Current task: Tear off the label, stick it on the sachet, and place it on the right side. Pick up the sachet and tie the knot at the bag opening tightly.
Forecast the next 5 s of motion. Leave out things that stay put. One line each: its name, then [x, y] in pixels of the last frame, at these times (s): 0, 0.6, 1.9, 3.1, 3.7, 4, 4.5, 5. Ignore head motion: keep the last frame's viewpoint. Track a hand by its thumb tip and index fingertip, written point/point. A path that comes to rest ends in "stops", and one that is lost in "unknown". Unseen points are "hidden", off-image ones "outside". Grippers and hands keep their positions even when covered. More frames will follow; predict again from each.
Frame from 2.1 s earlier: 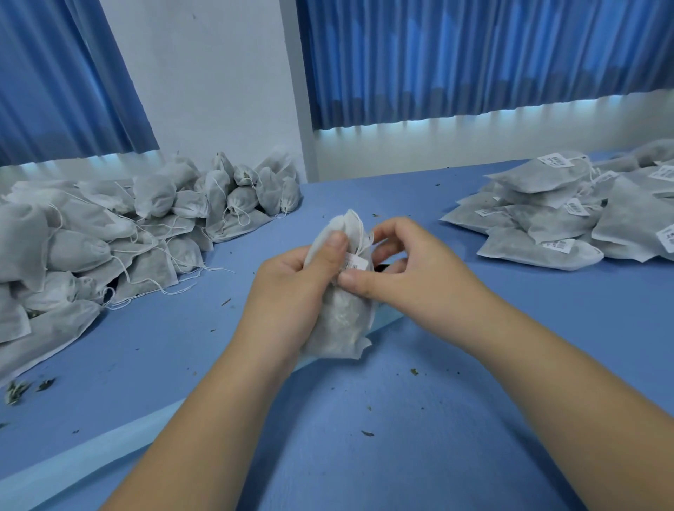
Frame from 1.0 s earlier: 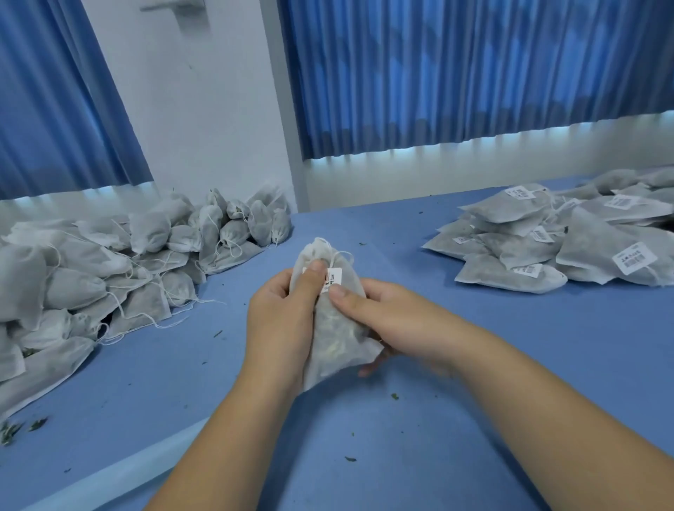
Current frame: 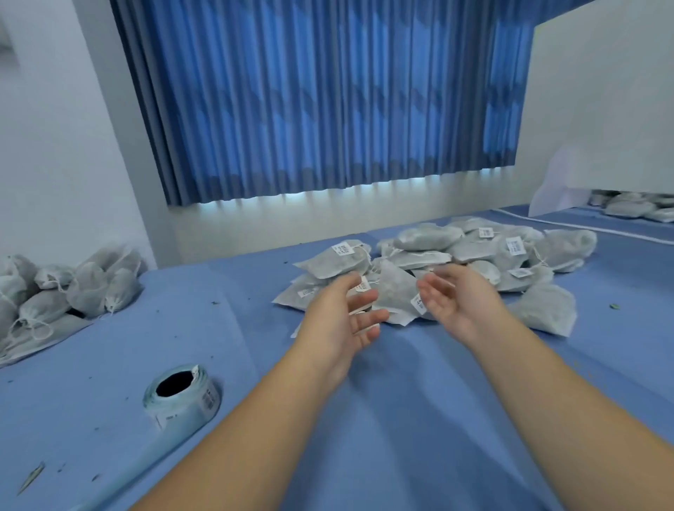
white drawstring sachet: outside outside outside [39, 386] outside [59, 473] [244, 386] [231, 417]
left hand: [358, 276]/[368, 282] [108, 345]/[126, 343] outside [92, 374]/[93, 346] [12, 389]/[30, 366] [126, 391]/[141, 371] [188, 423]/[166, 399] [168, 433]/[175, 419]
right hand: [430, 273]/[428, 274] [126, 333]/[112, 333] [34, 415]/[15, 424] [77, 360]/[71, 386] [67, 323]/[92, 339] [157, 295]/[172, 318] [278, 275]/[273, 294] [190, 311]/[207, 328]

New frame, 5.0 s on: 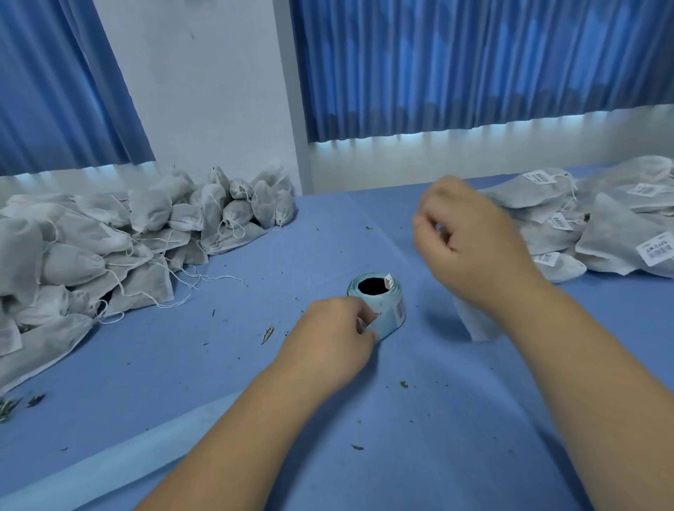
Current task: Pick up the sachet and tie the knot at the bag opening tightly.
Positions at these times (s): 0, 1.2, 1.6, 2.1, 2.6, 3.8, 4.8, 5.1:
white drawstring sachet: [477, 319] [417, 323] [416, 320] [400, 364] [367, 333] [319, 391] [338, 407] [338, 407]
blue roll of barcode labels: [377, 301] hidden hidden hidden [375, 319] stops
left hand: [373, 326]/[376, 316] [410, 265]/[398, 225] [399, 284]/[409, 278] [419, 263]/[414, 286] [372, 244]/[394, 252] [370, 271]/[384, 298] [365, 284]/[367, 304] [369, 289]/[370, 312]
right hand: [421, 213]/[429, 234] [371, 235]/[375, 268] [405, 216]/[431, 249] [396, 240]/[393, 262] [397, 224]/[423, 253] [379, 258]/[382, 273] [369, 282]/[369, 292] [367, 297]/[372, 302]

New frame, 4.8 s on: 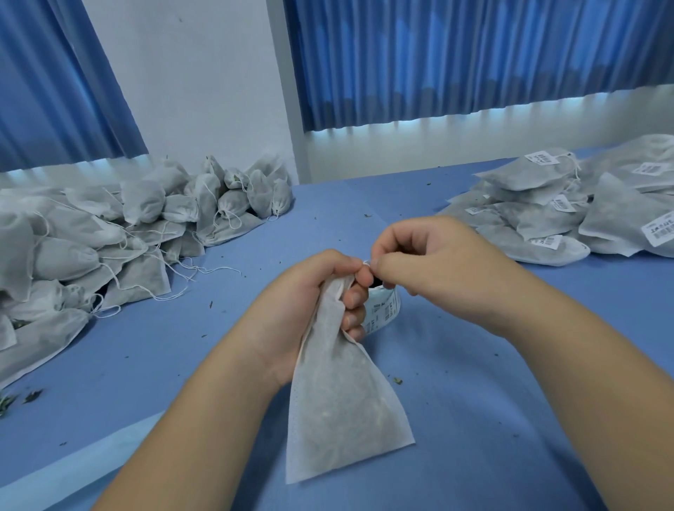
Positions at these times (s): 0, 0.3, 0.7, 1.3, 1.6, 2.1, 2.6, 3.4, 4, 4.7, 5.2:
white drawstring sachet: [339, 395] [339, 395] [333, 395] [322, 390] [319, 386] [323, 387] [324, 387] [328, 406] [341, 396] [345, 386] [335, 386]
left hand: [365, 270]/[367, 290] [369, 275]/[370, 298] [373, 279]/[380, 294] [373, 285]/[364, 296] [372, 276]/[365, 292] [369, 266]/[361, 297] [370, 268]/[371, 282] [372, 281]/[363, 301] [363, 267]/[358, 291] [358, 258]/[357, 288] [363, 259]/[366, 284]
right hand: [368, 268]/[369, 278] [367, 283]/[372, 288] [384, 279]/[380, 289] [391, 284]/[383, 298] [377, 264]/[382, 268] [365, 276]/[366, 270] [373, 280]/[363, 261] [372, 279]/[377, 268] [371, 267]/[360, 272] [364, 268]/[362, 275] [376, 261]/[377, 273]

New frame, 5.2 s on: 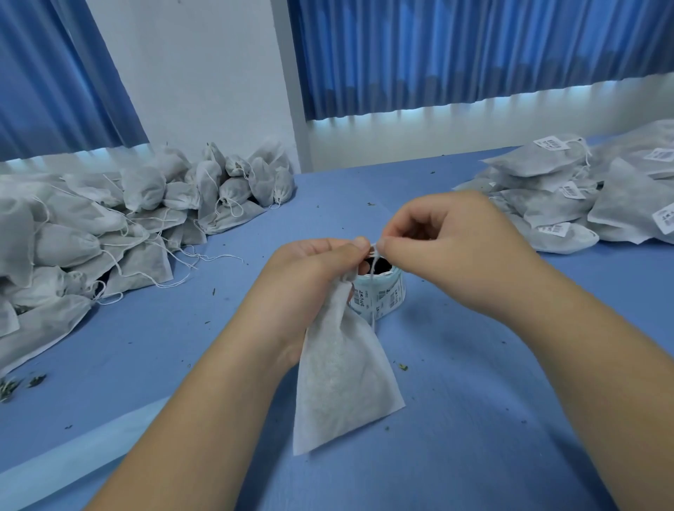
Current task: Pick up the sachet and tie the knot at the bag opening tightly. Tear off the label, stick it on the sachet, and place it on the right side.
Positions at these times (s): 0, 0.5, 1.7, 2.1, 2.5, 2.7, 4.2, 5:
white drawstring sachet: [340, 371] [335, 370] [326, 362] [314, 350] [322, 348] [304, 368] [345, 293] [305, 271]
left hand: [369, 243]/[373, 268] [367, 244]/[376, 264] [360, 238]/[360, 260] [344, 228]/[345, 248] [342, 227]/[346, 242] [365, 256]/[368, 268] [335, 250]/[350, 260] [299, 254]/[301, 257]
right hand: [382, 245]/[384, 257] [377, 222]/[393, 230] [381, 216]/[436, 216] [408, 247]/[452, 230] [405, 243]/[452, 231] [423, 205]/[467, 211] [338, 280]/[335, 281] [398, 243]/[390, 250]

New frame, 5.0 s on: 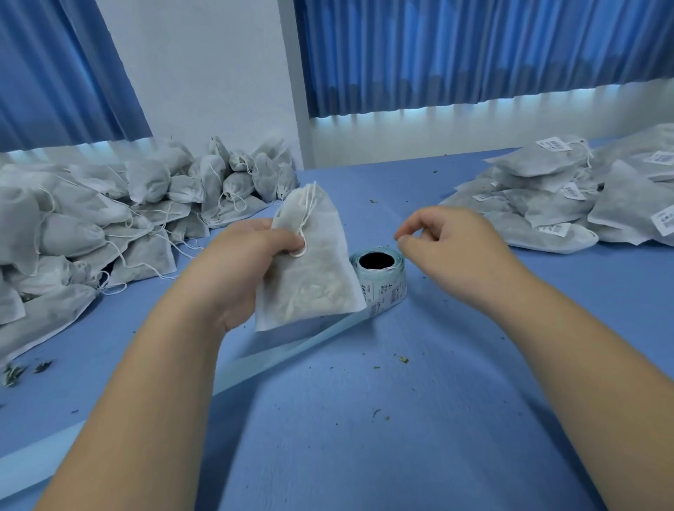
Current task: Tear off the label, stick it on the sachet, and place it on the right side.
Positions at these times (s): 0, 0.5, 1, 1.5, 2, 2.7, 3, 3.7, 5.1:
white drawstring sachet: [310, 263] [329, 363] [324, 352] [324, 352] [321, 356] [310, 354] [323, 324] [391, 300] [391, 316]
blue roll of barcode labels: [379, 277] [374, 264] [373, 267] [373, 268] [369, 269] [388, 286] stops
white barcode label: hidden hidden hidden hidden hidden [409, 316] [388, 247] [397, 207] [379, 248]
left hand: [303, 248]/[306, 250] [338, 329]/[331, 331] [328, 329]/[323, 327] [325, 331]/[314, 332] [319, 333]/[313, 328] [311, 332]/[299, 328] [314, 309]/[319, 300] [393, 271]/[405, 269] [389, 295]/[408, 282]
right hand: [401, 238]/[394, 245] [384, 302]/[386, 316] [378, 304]/[381, 308] [366, 312]/[373, 314] [383, 300]/[362, 304] [422, 316]/[390, 302] [404, 265]/[380, 253] [407, 225]/[397, 229] [404, 253]/[387, 252]

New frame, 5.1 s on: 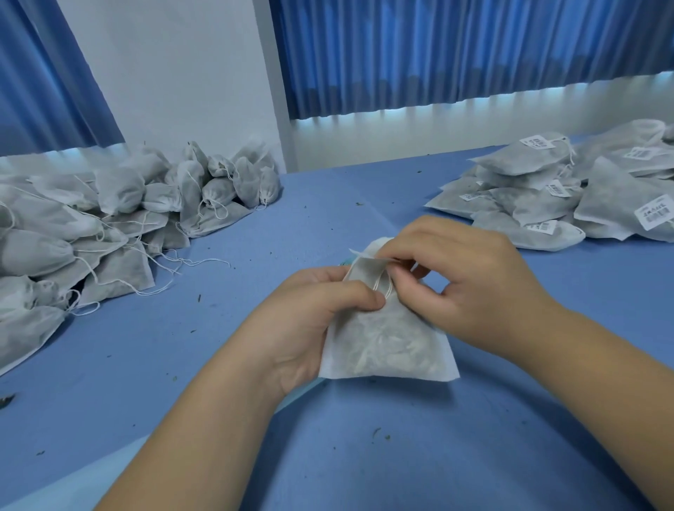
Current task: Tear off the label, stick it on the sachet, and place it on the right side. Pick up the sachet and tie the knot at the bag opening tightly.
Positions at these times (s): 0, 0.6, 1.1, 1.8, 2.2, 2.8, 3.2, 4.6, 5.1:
white drawstring sachet: [385, 327] [375, 322] [362, 305] [417, 285] [460, 216] outside outside hidden hidden
white drawstring sachet: [120, 273] [120, 273] [120, 273] [120, 273] [120, 273] [120, 273] [120, 273] [155, 259] [282, 206]
white barcode label: [371, 256] [374, 281] [361, 277] [405, 262] [461, 195] outside outside hidden hidden
left hand: [384, 306]/[402, 291] [365, 298]/[390, 281] [353, 256]/[368, 264] [413, 273]/[411, 260] [449, 189]/[456, 204] [540, 170]/[551, 172] [415, 201]/[427, 202] [179, 265]/[174, 267] [253, 191]/[266, 206]
right hand: [398, 261]/[379, 260] [398, 289]/[368, 285] [369, 289]/[380, 300] [405, 233]/[398, 258] [476, 230]/[452, 227] [602, 170]/[592, 172] [454, 216]/[438, 204] [263, 274]/[250, 275] [313, 202]/[321, 189]

